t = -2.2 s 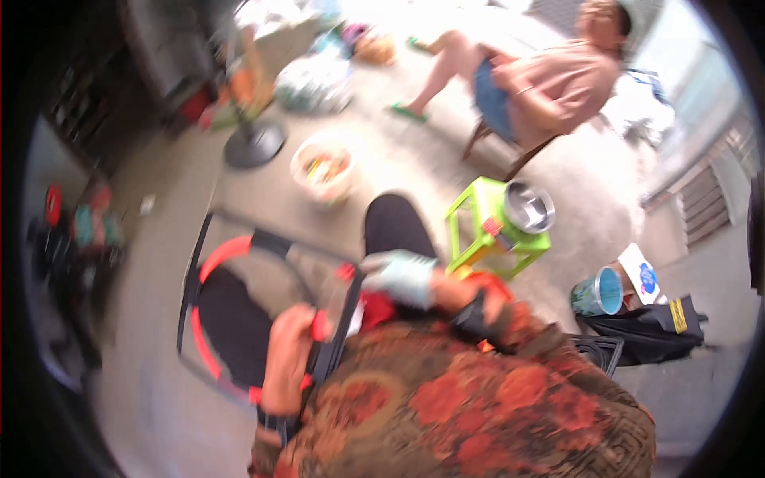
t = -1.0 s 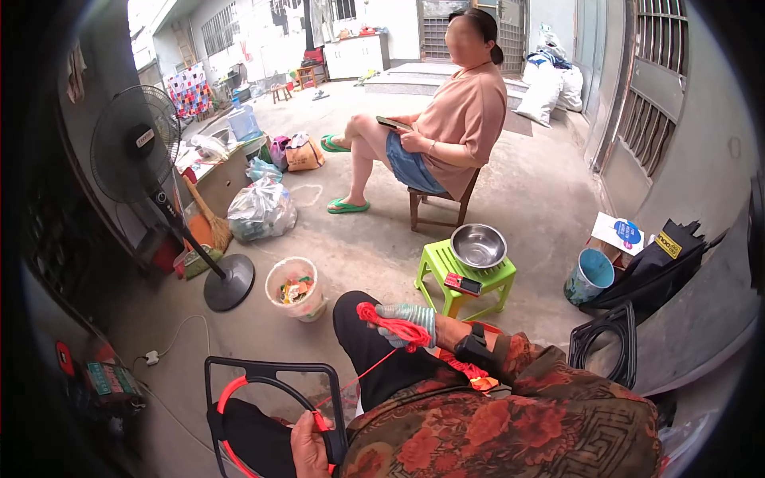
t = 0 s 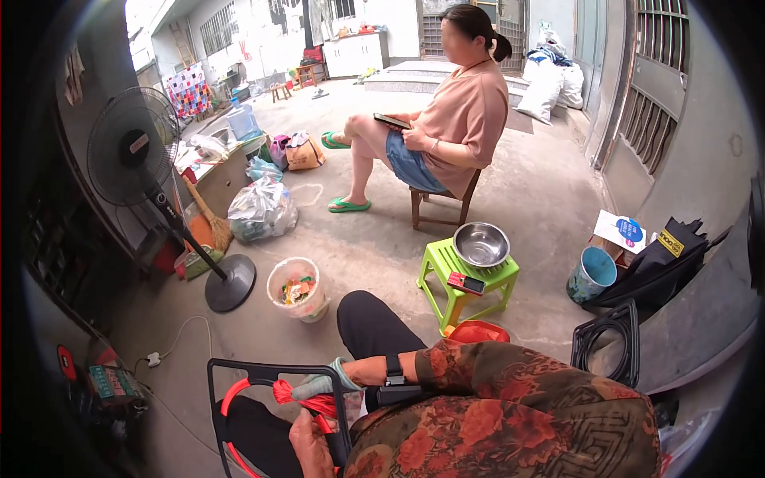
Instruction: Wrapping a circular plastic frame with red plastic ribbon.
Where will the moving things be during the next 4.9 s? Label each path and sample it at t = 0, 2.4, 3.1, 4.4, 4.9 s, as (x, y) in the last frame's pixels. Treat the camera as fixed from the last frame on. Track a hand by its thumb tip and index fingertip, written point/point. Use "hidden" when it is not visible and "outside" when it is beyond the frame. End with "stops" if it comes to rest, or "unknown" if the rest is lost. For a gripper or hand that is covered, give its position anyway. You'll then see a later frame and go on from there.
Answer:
bundle of red plastic ribbon: (304, 398) (305, 402) (393, 336) (324, 405) (392, 365)
right hand: (291, 389)/(293, 394) (338, 393)/(331, 393) (387, 310)/(374, 326) (303, 384)/(300, 398) (371, 340)/(372, 364)

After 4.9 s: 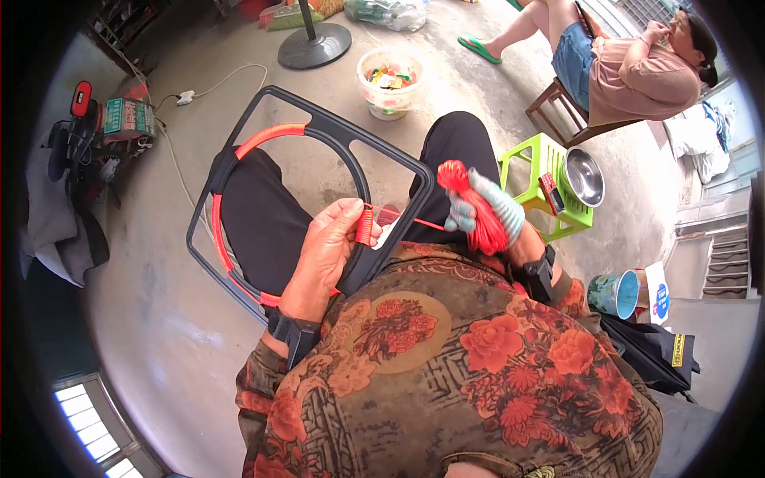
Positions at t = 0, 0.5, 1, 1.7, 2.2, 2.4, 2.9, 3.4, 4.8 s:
bundle of red plastic ribbon: (475, 209) (502, 157) (366, 213) (545, 170) (564, 177) (498, 180) (365, 210) (456, 147) (402, 140)
right hand: (476, 169)/(453, 193) (507, 129)/(492, 138) (347, 190)/(344, 193) (557, 140)/(537, 149) (581, 153)/(561, 149) (506, 152)/(486, 163) (357, 188)/(348, 200) (480, 126)/(467, 128) (430, 116)/(407, 123)

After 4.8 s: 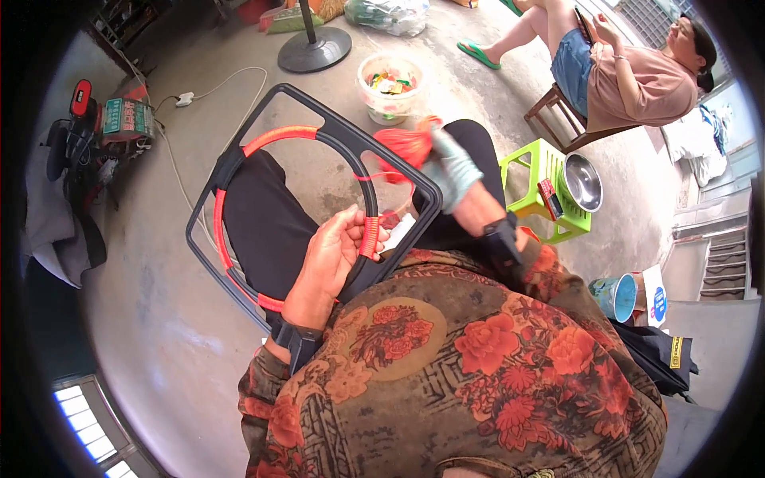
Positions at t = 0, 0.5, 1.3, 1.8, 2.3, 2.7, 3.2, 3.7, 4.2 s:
bundle of red plastic ribbon: (406, 146) (521, 191) (390, 203) (372, 209) (509, 166) (482, 199) (373, 212) (454, 162) (448, 211)
left hand: (347, 207)/(372, 213) (369, 208)/(378, 212) (366, 220)/(369, 227) (356, 211)/(371, 219) (348, 206)/(372, 219) (364, 214)/(369, 219) (364, 214)/(371, 219) (354, 209)/(379, 222) (365, 212)/(368, 221)
right hand: (434, 123)/(411, 129) (538, 161)/(519, 174) (392, 192)/(376, 177) (361, 180)/(340, 198) (500, 143)/(499, 157) (484, 167)/(466, 178) (364, 184)/(354, 187) (475, 128)/(456, 128) (449, 183)/(434, 189)

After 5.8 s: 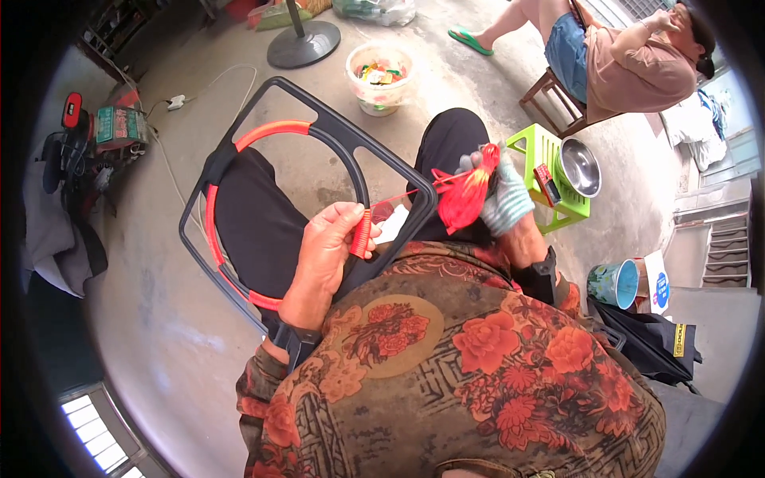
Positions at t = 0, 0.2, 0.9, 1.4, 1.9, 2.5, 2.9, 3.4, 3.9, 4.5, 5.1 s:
black plastic frame with ring: (300, 206) (301, 208) (295, 210) (287, 207) (284, 194) (294, 183) (311, 210) (322, 203) (318, 203) (319, 204) (323, 198)
bundle of red plastic ribbon: (467, 191) (482, 165) (484, 192) (550, 175) (505, 216) (453, 209) (405, 219) (367, 215) (439, 168) (574, 203) (383, 210)
left hand: (355, 205)/(361, 214) (358, 212)/(361, 220) (344, 212)/(350, 220) (344, 213)/(350, 221) (342, 208)/(348, 215) (349, 207)/(354, 212) (367, 227)/(373, 234) (348, 204)/(371, 218) (351, 214)/(371, 222) (364, 214)/(370, 219) (366, 214)/(373, 220)
right hand: (502, 146)/(479, 154) (511, 133)/(496, 135) (490, 161)/(469, 166) (565, 156)/(551, 156) (498, 188)/(493, 180) (452, 192)/(448, 185) (410, 220)/(396, 200) (393, 193)/(380, 199) (463, 147)/(451, 154) (584, 180)/(568, 182) (382, 198)/(376, 183)

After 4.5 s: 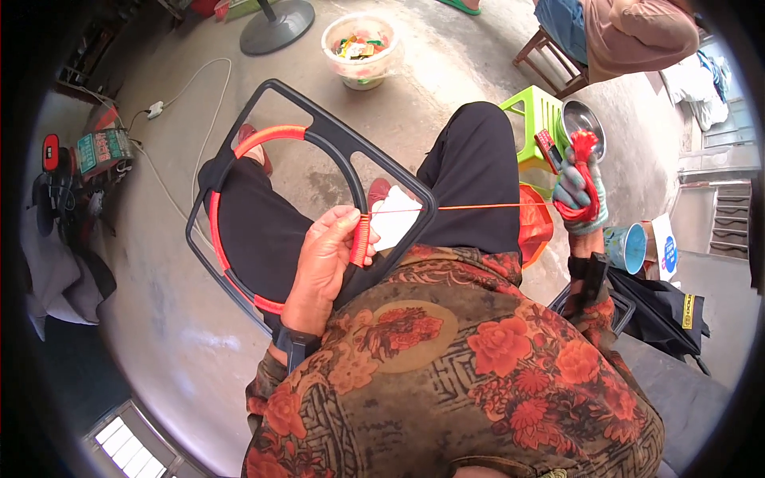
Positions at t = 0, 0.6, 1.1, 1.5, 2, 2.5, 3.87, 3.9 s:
bundle of red plastic ribbon: (582, 179) (372, 206) (391, 138) (559, 156) (541, 171) (543, 161) (531, 154) (533, 162)
right hand: (592, 154)/(575, 157) (369, 193)/(362, 174) (415, 117)/(394, 126) (566, 128)/(540, 125) (544, 141)/(528, 139) (545, 130)/(534, 124) (537, 123)/(521, 129) (544, 130)/(526, 136)

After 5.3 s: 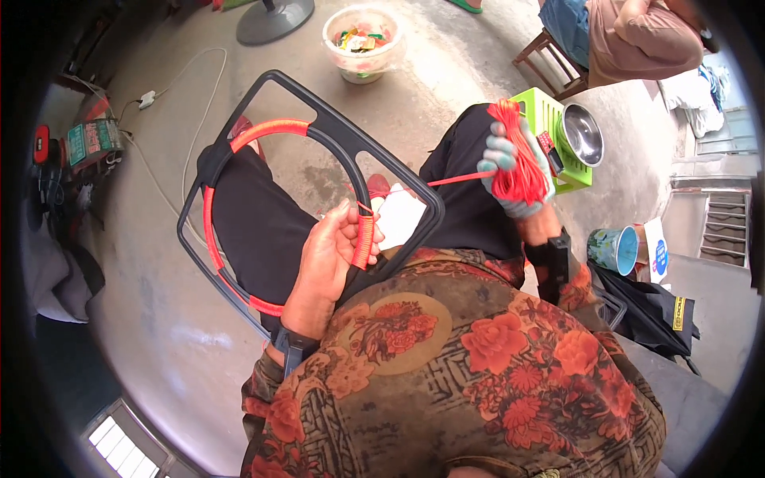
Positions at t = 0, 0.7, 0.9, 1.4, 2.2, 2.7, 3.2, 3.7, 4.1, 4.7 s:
bundle of red plastic ribbon: (516, 157) (409, 218) (366, 215) (443, 135) (536, 140) (396, 209) (373, 211) (504, 142) (551, 172) (385, 213)
left hand: (338, 200)/(370, 215) (356, 212)/(357, 217) (358, 213)/(367, 212) (340, 202)/(371, 217) (349, 212)/(354, 220) (363, 213)/(362, 221) (344, 199)/(370, 206) (333, 203)/(365, 211) (353, 206)/(363, 207) (351, 216)/(352, 218)
right hand: (526, 121)/(503, 129) (416, 217)/(399, 201) (346, 196)/(338, 181) (466, 103)/(449, 107) (571, 129)/(555, 121) (397, 208)/(379, 184) (393, 181)/(374, 190) (515, 111)/(497, 114) (558, 142)/(534, 150) (390, 218)/(366, 181)

